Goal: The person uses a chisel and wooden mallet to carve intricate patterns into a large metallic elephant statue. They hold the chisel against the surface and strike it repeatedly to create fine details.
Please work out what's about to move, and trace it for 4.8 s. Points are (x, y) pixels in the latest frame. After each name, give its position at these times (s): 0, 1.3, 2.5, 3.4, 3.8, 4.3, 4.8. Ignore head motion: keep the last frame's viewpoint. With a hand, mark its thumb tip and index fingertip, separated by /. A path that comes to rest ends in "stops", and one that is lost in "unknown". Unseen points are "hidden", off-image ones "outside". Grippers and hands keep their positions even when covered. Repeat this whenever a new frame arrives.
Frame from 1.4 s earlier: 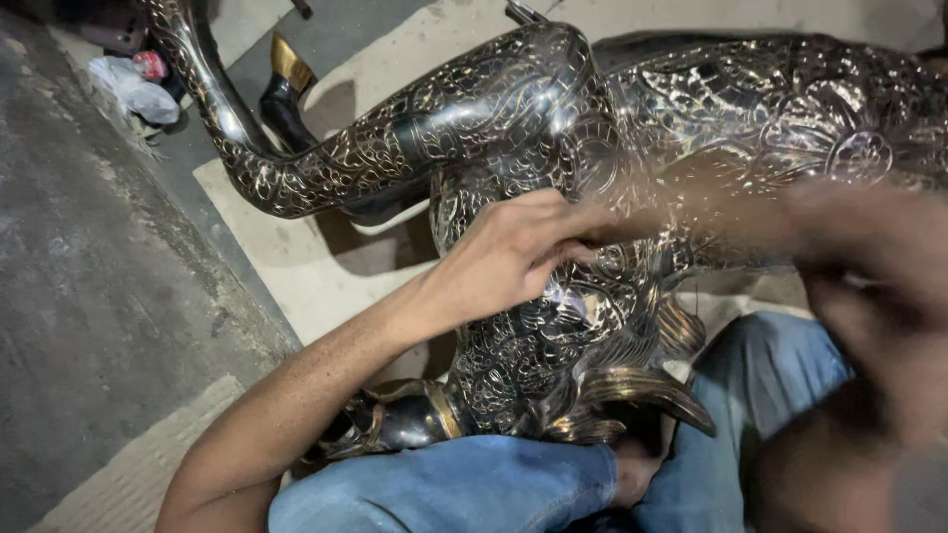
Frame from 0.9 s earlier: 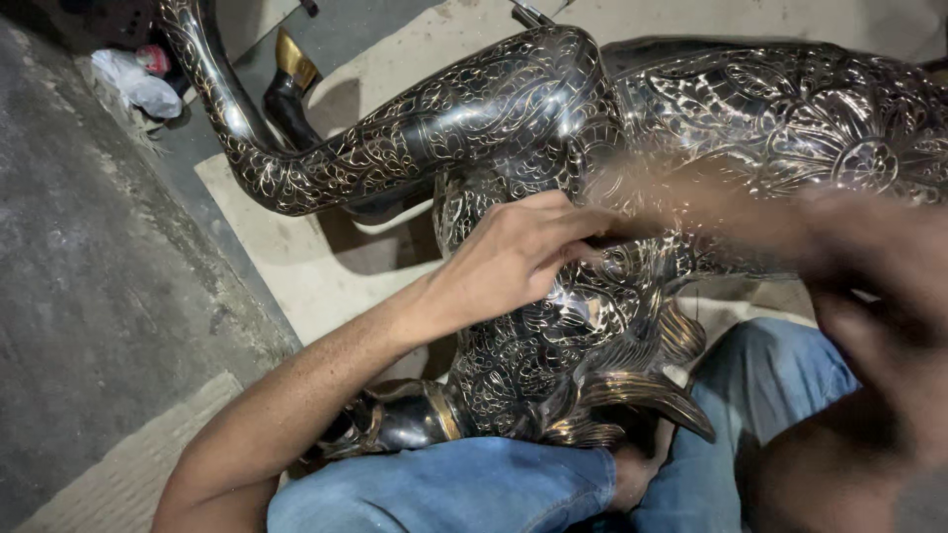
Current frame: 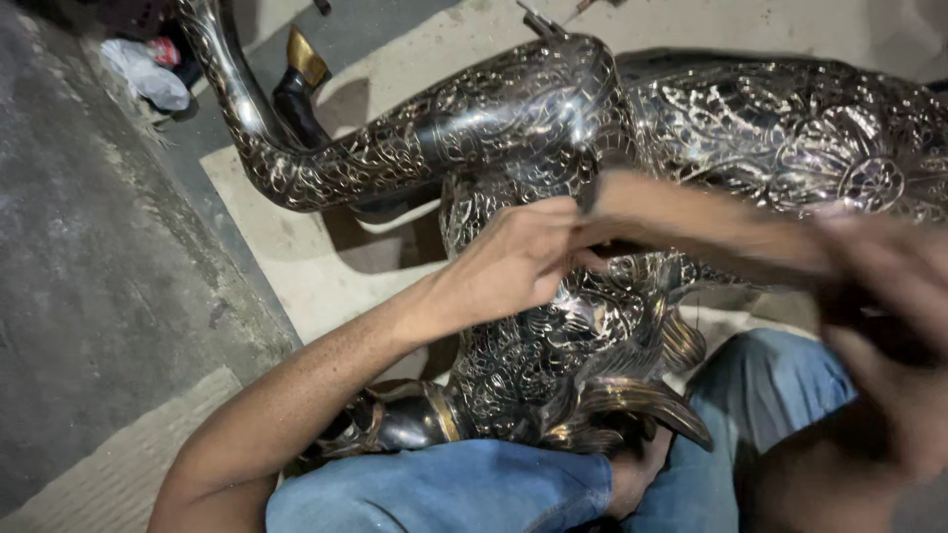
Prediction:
dark metal chisel: (622, 246) (611, 262) hidden (631, 239) (633, 238) (633, 243) (626, 248)
wooden stick mallet: (748, 237) (755, 256) (751, 258) (865, 191) (868, 206) (801, 213) (723, 228)
left hand: (599, 262)/(623, 237) (598, 267)/(618, 247) (557, 270)/(587, 248) (599, 275)/(618, 230) (592, 272)/(617, 232) (592, 262)/(626, 234) (554, 247)/(616, 236)
right hand: (814, 302)/(800, 211) (828, 311)/(852, 238) (818, 324)/(814, 250) (806, 314)/(812, 259) (815, 335)/(824, 233) (780, 313)/(834, 241) (775, 281)/(819, 217)

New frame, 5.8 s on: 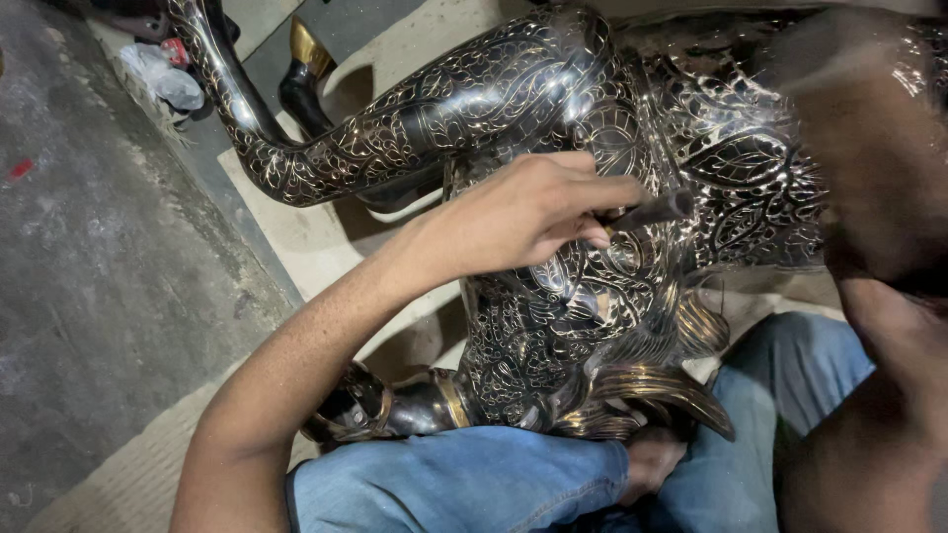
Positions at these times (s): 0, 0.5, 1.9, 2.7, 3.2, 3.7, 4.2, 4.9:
wooden stick mallet: (874, 163) (867, 207) (893, 237) (758, 195) (826, 193) (899, 192) (926, 223) (924, 219)
left hand: (608, 243)/(643, 199) (591, 236)/(646, 199) (593, 235)/(641, 207) (582, 222)/(640, 201) (602, 231)/(650, 199) (614, 238)/(648, 200) (615, 233)/(649, 196) (603, 233)/(644, 206)
right hand: (780, 254)/(835, 205) (804, 276)/(845, 236) (815, 293)/(827, 223) (802, 276)/(844, 212) (844, 313)/(843, 198) (814, 246)/(878, 199) (829, 266)/(873, 242) (844, 301)/(836, 188)

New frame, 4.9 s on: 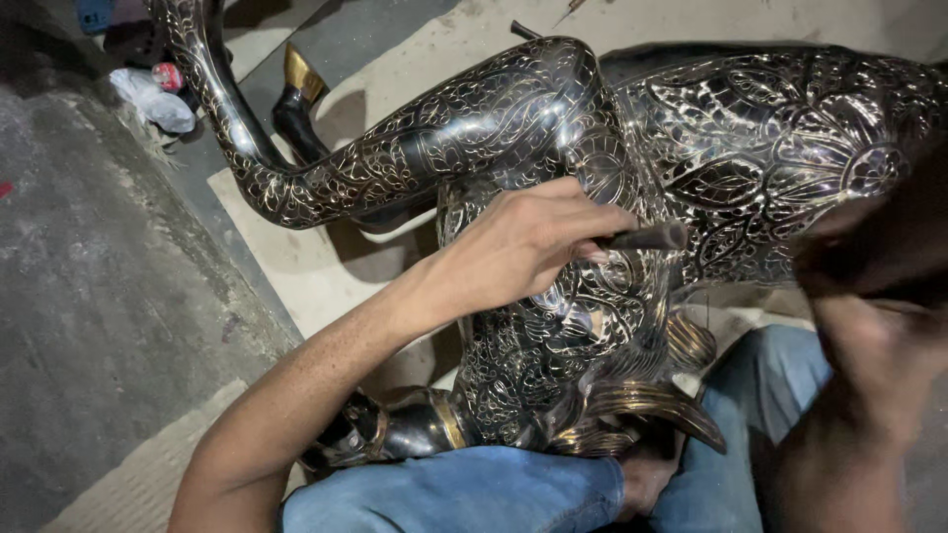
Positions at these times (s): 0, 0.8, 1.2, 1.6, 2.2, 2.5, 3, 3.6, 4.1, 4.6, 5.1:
dark metal chisel: (644, 238) (634, 237) (632, 234) (646, 238) (649, 242) (642, 241) (642, 241) (643, 240) (637, 237) (631, 235) (616, 203)
wooden stick mallet: (889, 237) (749, 210) (724, 215) (799, 230) (904, 256) (776, 235) (742, 241) (861, 253) (735, 232) (759, 226) (720, 236)
left hand: (592, 252)/(630, 226) (590, 250)/(631, 221) (577, 242)/(624, 224) (596, 252)/(631, 225) (599, 254)/(631, 232) (602, 257)/(636, 224) (597, 251)/(594, 241) (591, 253)/(624, 227) (593, 246)/(625, 227) (577, 242)/(627, 219) (559, 250)/(590, 240)
right hand: (821, 315)/(808, 208) (778, 293)/(812, 201) (784, 305)/(799, 217) (782, 258)/(828, 215) (781, 275)/(844, 215) (774, 278)/(822, 207) (767, 282)/(829, 190) (764, 263)/(858, 189) (796, 281)/(806, 240) (800, 280)/(829, 199) (779, 301)/(799, 207)

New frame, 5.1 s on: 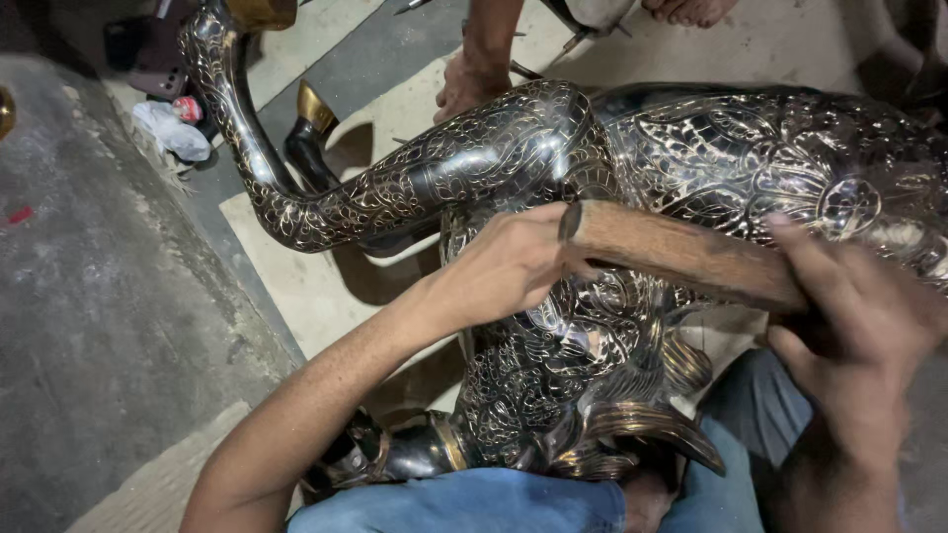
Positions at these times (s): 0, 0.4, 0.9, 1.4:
dark metal chisel: (611, 229) (598, 202) (645, 248) (645, 263)
wooden stick mallet: (711, 261) (834, 156) (876, 269) (807, 277)
left hand: (557, 274)/(586, 264) (589, 251)/(598, 186) (600, 274)/(637, 235) (590, 263)/(645, 245)
right hand: (770, 324)/(785, 234) (726, 255)/(772, 231) (774, 280)/(844, 227) (774, 298)/(808, 279)

